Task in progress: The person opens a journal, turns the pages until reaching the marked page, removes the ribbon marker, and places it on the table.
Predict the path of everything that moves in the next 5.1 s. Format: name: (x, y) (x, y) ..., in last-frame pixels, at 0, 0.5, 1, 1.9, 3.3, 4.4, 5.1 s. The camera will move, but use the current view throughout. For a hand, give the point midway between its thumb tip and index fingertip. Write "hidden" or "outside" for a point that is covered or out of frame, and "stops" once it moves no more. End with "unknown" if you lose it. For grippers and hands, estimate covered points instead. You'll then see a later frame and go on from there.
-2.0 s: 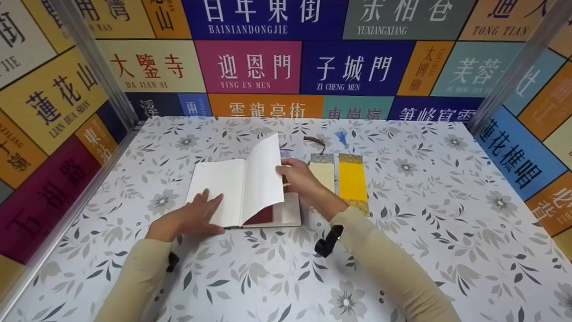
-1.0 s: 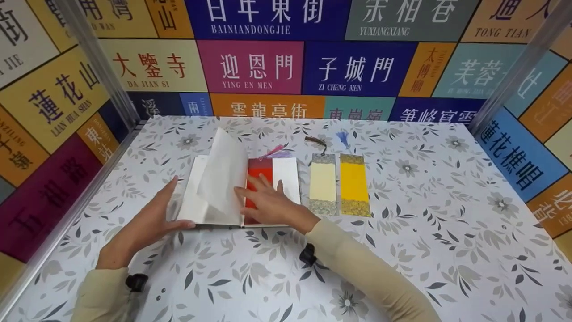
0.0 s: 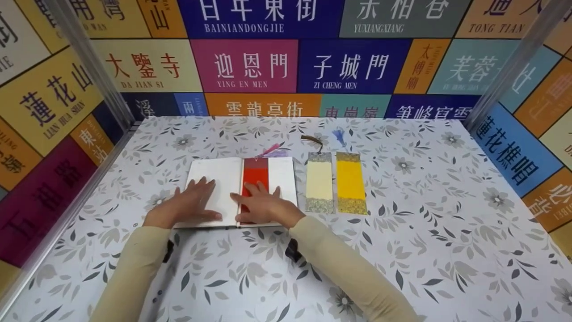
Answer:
red bookmark with tassel: (255, 186) (255, 186) (255, 190) (255, 190) (265, 164) (365, 133) (381, 167)
right hand: (239, 202) (241, 194) (263, 183) (267, 187) (282, 162) (382, 133) (399, 168)

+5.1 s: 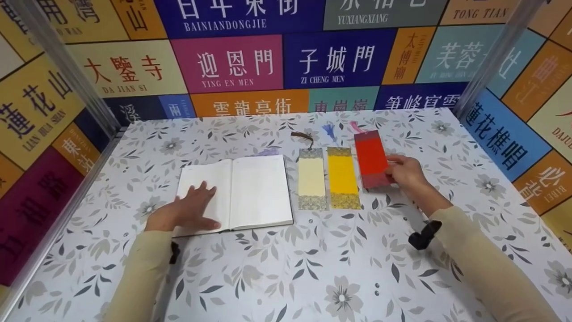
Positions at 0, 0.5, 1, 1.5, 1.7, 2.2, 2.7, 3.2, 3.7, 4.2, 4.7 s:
red bookmark with tassel: (372, 160) (377, 173) (379, 176) stops
right hand: (390, 160) (393, 171) (392, 177) (391, 182) (390, 179) (373, 172) (339, 174) (304, 180) (276, 195) (269, 205) (270, 208)

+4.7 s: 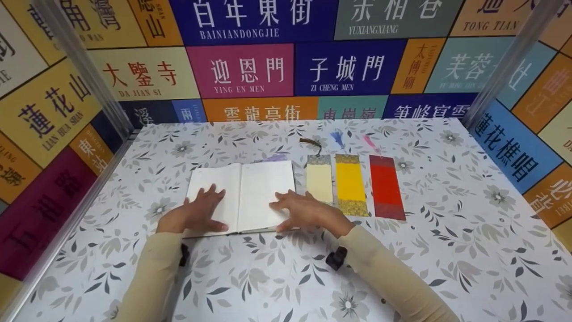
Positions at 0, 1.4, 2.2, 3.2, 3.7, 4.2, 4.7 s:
left hand: (232, 203) (230, 202) (204, 179) (223, 190) (223, 202) stops
right hand: (278, 213) (295, 179) (268, 192) (244, 211) (246, 205) (261, 181) (265, 188)

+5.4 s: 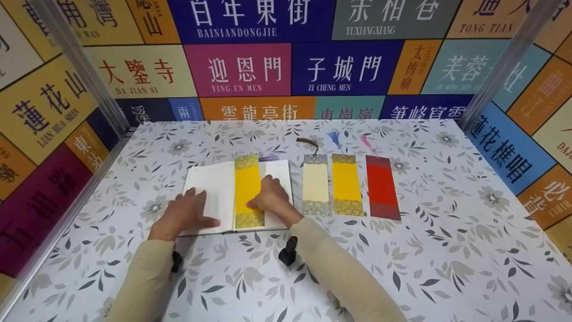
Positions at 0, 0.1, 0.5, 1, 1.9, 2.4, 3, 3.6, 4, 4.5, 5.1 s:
yellow bookmark with purple tassel: (248, 191) (248, 191) (255, 187) (275, 152) (368, 128) (394, 132) (408, 159) (415, 178) (415, 184) stops
left hand: (218, 203) (218, 204) (218, 203) (218, 204) (218, 204) (218, 205) (218, 204) (218, 205) (218, 206) (219, 207) (207, 187)
right hand: (261, 191) (261, 190) (269, 178) (295, 149) (387, 128) (412, 133) (425, 159) (431, 183) (431, 191) (422, 193) (334, 170)

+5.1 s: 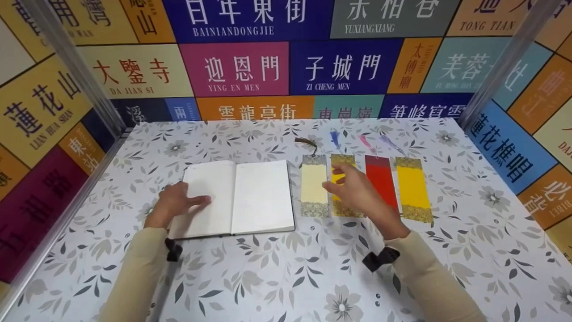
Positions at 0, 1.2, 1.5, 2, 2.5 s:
black hardcover journal: (233, 198) (246, 193) (257, 194) (261, 191) (263, 196)
left hand: (204, 189) (211, 160) (229, 161) (263, 186) (266, 203)
right hand: (333, 171) (299, 184) (301, 178) (303, 175) (292, 193)

